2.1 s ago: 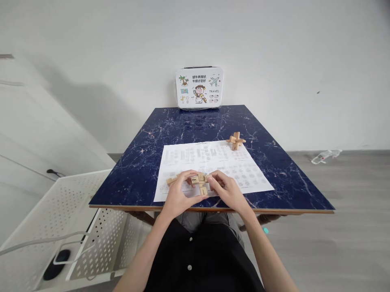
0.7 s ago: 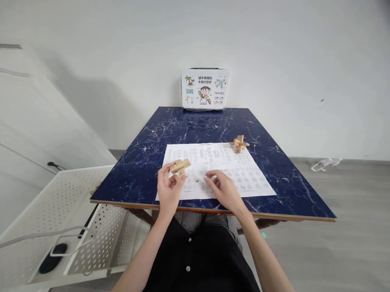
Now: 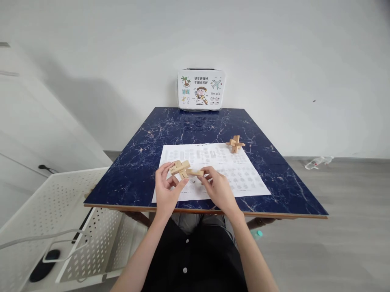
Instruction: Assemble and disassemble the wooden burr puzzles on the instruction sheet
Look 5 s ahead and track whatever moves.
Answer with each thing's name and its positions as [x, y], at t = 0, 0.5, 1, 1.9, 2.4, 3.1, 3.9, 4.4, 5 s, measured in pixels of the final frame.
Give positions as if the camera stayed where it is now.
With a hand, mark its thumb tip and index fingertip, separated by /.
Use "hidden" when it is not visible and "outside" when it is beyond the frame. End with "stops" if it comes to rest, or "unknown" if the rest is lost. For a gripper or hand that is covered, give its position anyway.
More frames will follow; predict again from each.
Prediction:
pale wooden burr puzzle: [180, 169] [187, 170] [192, 173] [195, 176] [197, 180] [198, 182] [200, 183] [244, 154] [242, 151]
pale wooden key stick: [195, 172] [206, 176] [201, 179] hidden hidden hidden hidden hidden hidden
left hand: [187, 178]/[172, 165] [191, 181]/[178, 166] [194, 184]/[181, 167] [197, 187]/[186, 170] [202, 192]/[192, 172] [203, 194]/[193, 173] [200, 193]/[192, 167] [195, 182]/[194, 177] [196, 181]/[196, 181]
right hand: [200, 176]/[200, 174] [213, 178]/[210, 177] [202, 180]/[196, 176] [202, 183]/[198, 177] [209, 178]/[199, 181] [207, 181]/[201, 178] [211, 176]/[209, 195] [240, 154]/[236, 163] [221, 170]/[221, 177]

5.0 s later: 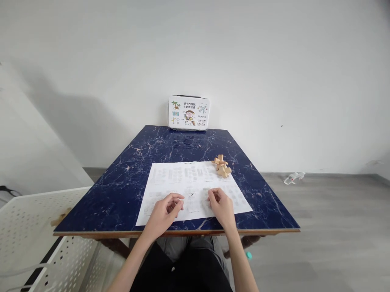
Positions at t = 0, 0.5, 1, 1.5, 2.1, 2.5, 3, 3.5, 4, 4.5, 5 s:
right hand: [208, 191]/[209, 197] [209, 195]/[209, 201] [210, 196]/[209, 202] [210, 196]/[209, 202] [210, 196]/[209, 202] [210, 196]/[208, 202] [209, 196]/[208, 202] [209, 196]/[208, 202] [208, 197]/[208, 203] [225, 163]/[228, 159] [222, 163]/[224, 166]

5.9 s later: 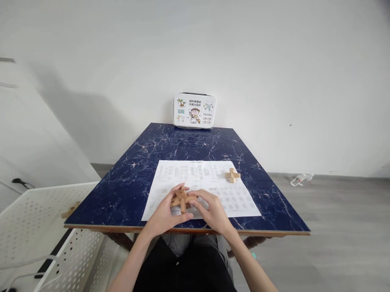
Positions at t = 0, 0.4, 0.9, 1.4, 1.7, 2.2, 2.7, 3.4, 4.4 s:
left hand: [192, 214]/[185, 184] [195, 218]/[189, 188] [196, 217]/[189, 188] [195, 214]/[188, 186] [195, 217]/[189, 189] [196, 219]/[188, 190] [189, 204]/[190, 187] [186, 200]/[188, 200] [188, 205]/[189, 198]
right hand: [192, 201]/[187, 196] [193, 205]/[190, 198] [193, 204]/[191, 199] [195, 202]/[191, 197] [196, 204]/[192, 200] [196, 204]/[193, 202] [197, 205]/[193, 200] stops

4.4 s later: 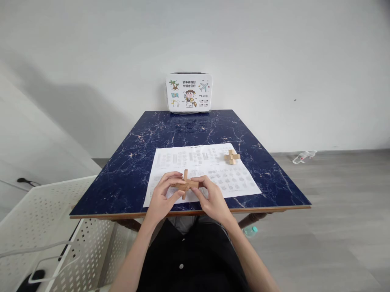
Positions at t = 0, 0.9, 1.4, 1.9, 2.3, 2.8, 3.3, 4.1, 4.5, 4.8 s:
brown wooden cross puzzle: [185, 185] [184, 189] [184, 191] [183, 194] [184, 192] [185, 189] stops
brown notched wooden plank: hidden hidden hidden hidden hidden [200, 189] [211, 182] [208, 182] stops
left hand: [184, 190]/[185, 183] [188, 204]/[182, 176] [188, 207]/[183, 178] [187, 212]/[182, 178] [189, 209]/[182, 176] [190, 204]/[180, 176] [188, 199]/[178, 172] stops
right hand: [195, 188]/[191, 182] [197, 192]/[193, 192] [196, 193]/[193, 192] [196, 199]/[191, 200] [195, 200]/[196, 177] [204, 183]/[206, 175] [205, 186]/[212, 169] [208, 186]/[207, 176] [209, 187]/[206, 181] [209, 187]/[205, 184]

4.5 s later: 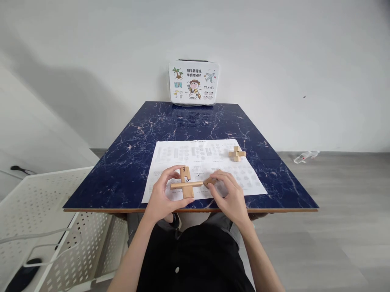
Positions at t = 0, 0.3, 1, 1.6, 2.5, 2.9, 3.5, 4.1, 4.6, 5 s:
brown wooden cross puzzle: [186, 183] [187, 184] [190, 188] [190, 191] hidden hidden hidden hidden hidden hidden
brown notched wooden plank: [210, 180] [209, 181] [214, 177] [214, 177] [214, 177] [214, 177] [203, 179] [208, 180] [212, 179] [183, 159]
brown slotted wooden plank: hidden hidden hidden hidden [220, 191] [222, 184] [211, 185] [216, 181] [218, 177] [187, 157]
left hand: [191, 198]/[182, 168] [192, 197]/[183, 168] [194, 203]/[188, 172] [195, 197]/[193, 175] [188, 181]/[188, 183] [188, 180]/[185, 184] [188, 179]/[186, 175] [215, 199]/[210, 168] [218, 189]/[220, 170] [187, 163]/[184, 150]
right hand: [212, 185]/[210, 178] [213, 185]/[208, 182] [202, 192]/[197, 189] [203, 196]/[198, 194] [230, 185]/[223, 182] [229, 174]/[227, 175] [209, 172]/[207, 170] [223, 175]/[218, 176] [224, 176]/[218, 175] [221, 177]/[217, 178]

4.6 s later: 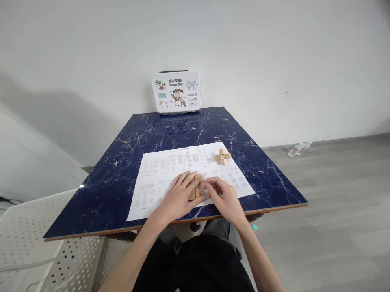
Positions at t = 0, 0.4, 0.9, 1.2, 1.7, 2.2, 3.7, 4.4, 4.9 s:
pale wooden burr puzzle: [222, 157] [222, 157] [222, 157] [222, 157] [221, 160] [208, 165] [182, 169] stops
brown notched wooden plank: [193, 191] [165, 172] [148, 165] [147, 165] [139, 167] stops
brown slotted wooden plank: [199, 188] [169, 170] [153, 162] [152, 162] [148, 163] stops
left hand: [204, 199]/[205, 178] [174, 175]/[171, 161] [160, 164]/[155, 155] [159, 165]/[155, 155] [158, 165]/[155, 156] [159, 166]/[159, 159] [188, 179]/[186, 162] [188, 177]/[185, 161] [186, 175]/[182, 158]
right hand: [207, 185]/[203, 184] [205, 186]/[202, 187] [205, 187]/[203, 189] [206, 185]/[204, 186] [216, 165]/[220, 155] [207, 170]/[206, 165] [187, 171]/[186, 167] [187, 169]/[187, 167] [185, 173]/[183, 171]

